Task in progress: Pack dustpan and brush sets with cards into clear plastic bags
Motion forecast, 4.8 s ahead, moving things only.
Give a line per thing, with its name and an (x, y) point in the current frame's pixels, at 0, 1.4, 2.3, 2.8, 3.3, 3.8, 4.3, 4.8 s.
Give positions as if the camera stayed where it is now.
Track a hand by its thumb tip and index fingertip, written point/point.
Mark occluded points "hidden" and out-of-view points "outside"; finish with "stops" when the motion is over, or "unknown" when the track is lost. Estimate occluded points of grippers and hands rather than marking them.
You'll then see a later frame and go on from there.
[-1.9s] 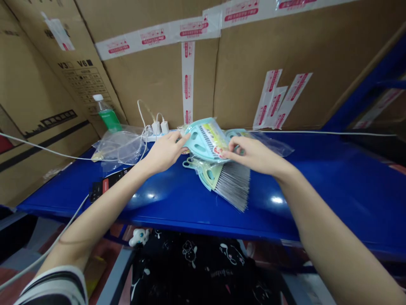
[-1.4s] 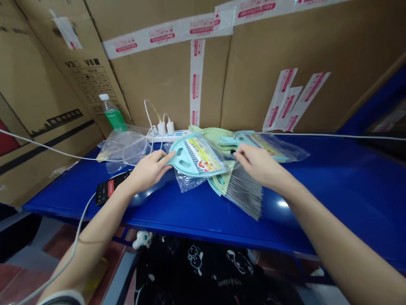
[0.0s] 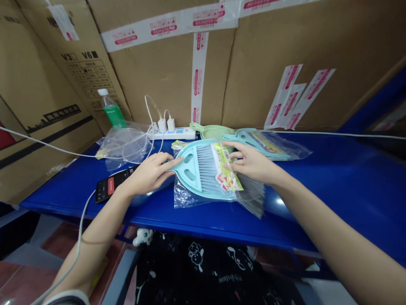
light blue hand brush: (200, 169) (190, 174) (201, 165) (202, 162) (210, 160) (238, 164) (255, 180) (255, 180)
light blue dustpan: (200, 178) (188, 182) (198, 176) (199, 172) (207, 151) (186, 129) (194, 126) (210, 131)
clear plastic bag: (207, 179) (191, 183) (126, 144) (122, 144) stops
yellow printed card: (225, 167) (200, 142) stops
light blue hand brush: (261, 143) (261, 143) (261, 143) (261, 143) (261, 143) (261, 143) (256, 137) (256, 136)
light blue dustpan: (260, 148) (260, 148) (260, 148) (260, 148) (260, 148) (260, 148) (256, 141) (256, 140)
clear plastic bag: (279, 146) (279, 146) (279, 146) (279, 146) (279, 146) (279, 146) (288, 143) (288, 144)
left hand: (174, 171)/(185, 160) (158, 176)/(167, 167) (110, 168)/(119, 160) (178, 163)/(182, 155) (187, 169)/(192, 158) (162, 132)/(167, 124) (174, 121)/(179, 118) (188, 122)/(191, 122)
right hand: (221, 166)/(216, 145) (201, 173)/(198, 163) (216, 161)/(210, 147) (225, 149)/(218, 134) (195, 184)/(204, 183) (221, 174)/(230, 177) (240, 149)/(237, 143) (250, 148)/(240, 142)

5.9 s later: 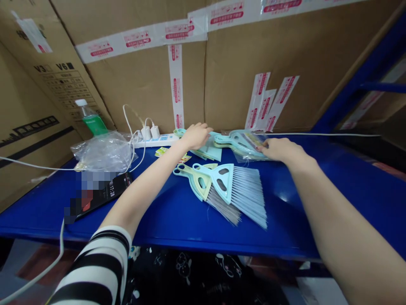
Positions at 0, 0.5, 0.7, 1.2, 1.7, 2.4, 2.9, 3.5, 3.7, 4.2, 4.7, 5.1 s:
light blue hand brush: (232, 184) (232, 184) (232, 184) (232, 184) (232, 184) (230, 192) (221, 171) (231, 172) (244, 172) (244, 181) stops
light blue hand brush: (244, 140) (247, 140) (233, 139) (188, 165) (151, 193) (132, 212) (132, 214) (134, 217) (147, 209) (157, 182) (164, 181) (165, 177)
light blue dustpan: (243, 145) (246, 145) (231, 144) (188, 173) (155, 202) (138, 221) (138, 223) (141, 225) (153, 218) (161, 191) (167, 190) (168, 187)
clear plastic bag: (263, 145) (256, 143) (241, 143) (194, 172) (164, 199) (150, 219) (151, 221) (156, 221) (167, 214) (172, 188) (176, 186) (176, 183)
yellow printed card: hidden (258, 139) (243, 139) (198, 166) (183, 160) (143, 158) stops
green brush with gray bristles: (207, 187) (207, 187) (207, 187) (207, 187) (207, 187) (202, 191) (201, 193) (221, 201) (235, 202) (228, 202) stops
light blue hand brush: (199, 195) (199, 195) (199, 195) (199, 195) (200, 196) (200, 198) (200, 198) (219, 203) (229, 203) (221, 204) stops
left hand: (206, 135)/(210, 132) (226, 138)/(229, 133) (207, 139)/(212, 131) (155, 170)/(168, 155) (121, 201)/(136, 185) (100, 224)/(120, 207) (100, 225)/(120, 208) (103, 224)/(122, 208) (115, 215)/(134, 200) (124, 189)/(141, 174) (133, 185)/(149, 173) (137, 196)/(156, 192)

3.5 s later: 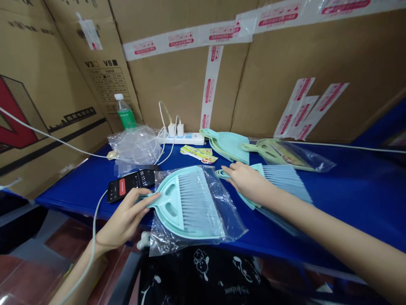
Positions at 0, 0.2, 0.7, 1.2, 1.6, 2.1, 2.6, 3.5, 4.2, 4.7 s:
light blue hand brush: (266, 175) (282, 176) (300, 183) stops
light blue hand brush: (181, 203) (191, 198) (199, 174) (204, 174) (208, 171) (211, 168) (208, 171) (227, 165) (289, 178) (283, 180)
light blue dustpan: (184, 213) (195, 208) (204, 184) (212, 184) (217, 180) (217, 179) (215, 180) (239, 151) (230, 137) (242, 142)
clear plastic bag: (194, 211) (204, 206) (206, 183) (210, 182) (211, 178) (131, 140) (137, 144) stops
green brush with gray bristles: (255, 202) (272, 204) (283, 198) stops
light blue hand brush: (250, 204) (263, 205) (269, 202) stops
left hand: (143, 207)/(162, 194) (154, 200)/(172, 189) (164, 178)/(182, 166) (171, 176)/(188, 166) (178, 185)/(195, 184) (105, 157)/(117, 153) (131, 164)/(143, 154) (204, 178)/(212, 162) (205, 130)/(211, 124) (214, 133)/(224, 134)
right hand: (227, 177)/(221, 175) (238, 176)/(231, 169) (220, 167)/(213, 159) (222, 173)/(215, 157) (226, 175)/(218, 154) (226, 173)/(221, 151) (224, 173)/(225, 149) (215, 191)/(223, 191) (275, 184)/(280, 190) (280, 180)/(265, 174)

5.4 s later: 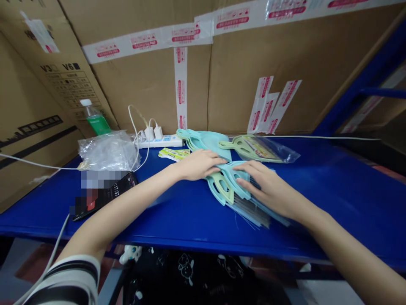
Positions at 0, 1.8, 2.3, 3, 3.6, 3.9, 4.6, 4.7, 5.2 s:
light blue hand brush: (242, 178) (253, 180) stops
green brush with gray bristles: (254, 148) (252, 148) (253, 134) (186, 165) (155, 182) (154, 184) (121, 196) (110, 199) (136, 198)
light green dustpan: (251, 152) (250, 152) (251, 139) (186, 173) (156, 190) (154, 192) (126, 204) (115, 208) (139, 206)
clear plastic bag: (267, 150) (259, 149) (260, 136) (191, 172) (163, 188) (161, 189) (142, 200) (132, 203) (156, 202)
yellow printed card: (261, 148) (259, 147) (259, 132) (194, 163) (166, 177) (164, 180) (178, 151) (174, 156) (164, 157)
left hand: (221, 170)/(225, 165) (229, 145)/(228, 141) (228, 136)/(234, 122) (163, 170)/(170, 146) (131, 190)/(137, 164) (130, 193)/(138, 168) (96, 210)/(100, 180) (83, 216)/(85, 185) (109, 210)/(127, 188)
right hand: (235, 178)/(228, 174) (262, 150)/(262, 152) (267, 135)/(265, 130) (210, 161)/(202, 145) (179, 177)/(174, 165) (177, 174)/(167, 169) (186, 149)/(174, 141) (180, 149)/(171, 148) (170, 177)/(167, 173)

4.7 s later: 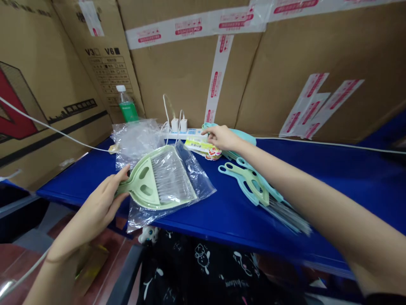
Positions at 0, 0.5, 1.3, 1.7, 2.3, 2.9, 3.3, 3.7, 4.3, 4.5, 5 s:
green brush with gray bristles: (155, 179) (177, 181) (201, 169) (219, 152) (252, 160) (256, 168) (278, 158) (318, 176) (297, 175) (295, 177) (314, 177)
light green dustpan: (159, 187) (178, 189) (205, 176) (220, 160) (252, 168) (267, 175) (280, 132) (258, 140) (251, 139) (271, 146) (271, 146)
clear plastic bag: (170, 186) (191, 189) (204, 177) (165, 149) (142, 141) stops
green brush with gray bristles: (263, 193) (263, 193) (263, 193) (263, 193) (263, 193) (263, 193) (263, 193) (263, 193) (263, 193) (263, 193) (298, 202)
light blue hand brush: (253, 199) (253, 199) (253, 199) (253, 199) (253, 199) (253, 199) (253, 199) (253, 199) (253, 199) (253, 199) (284, 207)
left hand: (125, 191)/(131, 163) (147, 189)/(163, 172) (175, 175)/(191, 169) (138, 164)/(156, 156) (121, 152)/(134, 149) (227, 167)/(224, 156) (243, 145)/(241, 140) (231, 129)/(233, 127) (220, 131)/(230, 126) (229, 155)/(220, 158) (240, 179)/(235, 179)
right hand: (210, 141)/(199, 139) (206, 167)/(201, 163) (222, 175)/(212, 152) (244, 162)/(230, 140) (286, 169)/(267, 148) (284, 174)/(266, 167) (267, 160)/(276, 170) (308, 180)/(307, 187) (282, 192)/(276, 180) (282, 193)/(275, 176) (280, 190)/(281, 162)

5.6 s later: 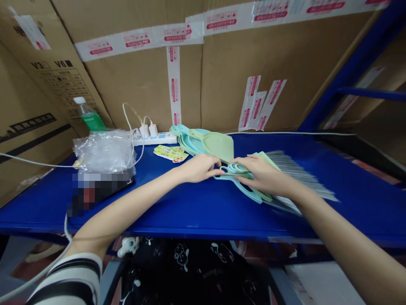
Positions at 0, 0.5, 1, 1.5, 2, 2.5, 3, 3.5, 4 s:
green brush with gray bristles: (270, 165) (264, 163) (259, 162) (260, 162) (261, 156) (254, 162) (256, 160) (252, 161) (256, 163)
light green dustpan: (218, 145) (213, 144) (209, 141) (210, 141) (210, 140) (210, 141) stops
light blue hand brush: (256, 197) (251, 193) (251, 194) (250, 192) (250, 191) (249, 192) (254, 188) stops
left hand: (222, 173)/(218, 171) (204, 152)/(204, 157) (194, 145)/(200, 149) (195, 147)/(203, 147) (193, 148)/(202, 148) (193, 150)/(203, 148) (192, 149)/(203, 146) (175, 179)/(186, 178) (174, 187)/(183, 185)
right hand: (233, 176)/(224, 168) (229, 170)/(218, 169) (224, 175)/(216, 170) (225, 171)/(218, 170) (232, 165)/(218, 166) (222, 172)/(217, 172) (223, 168)/(214, 164) (226, 168)/(221, 161) (219, 172)/(213, 167)

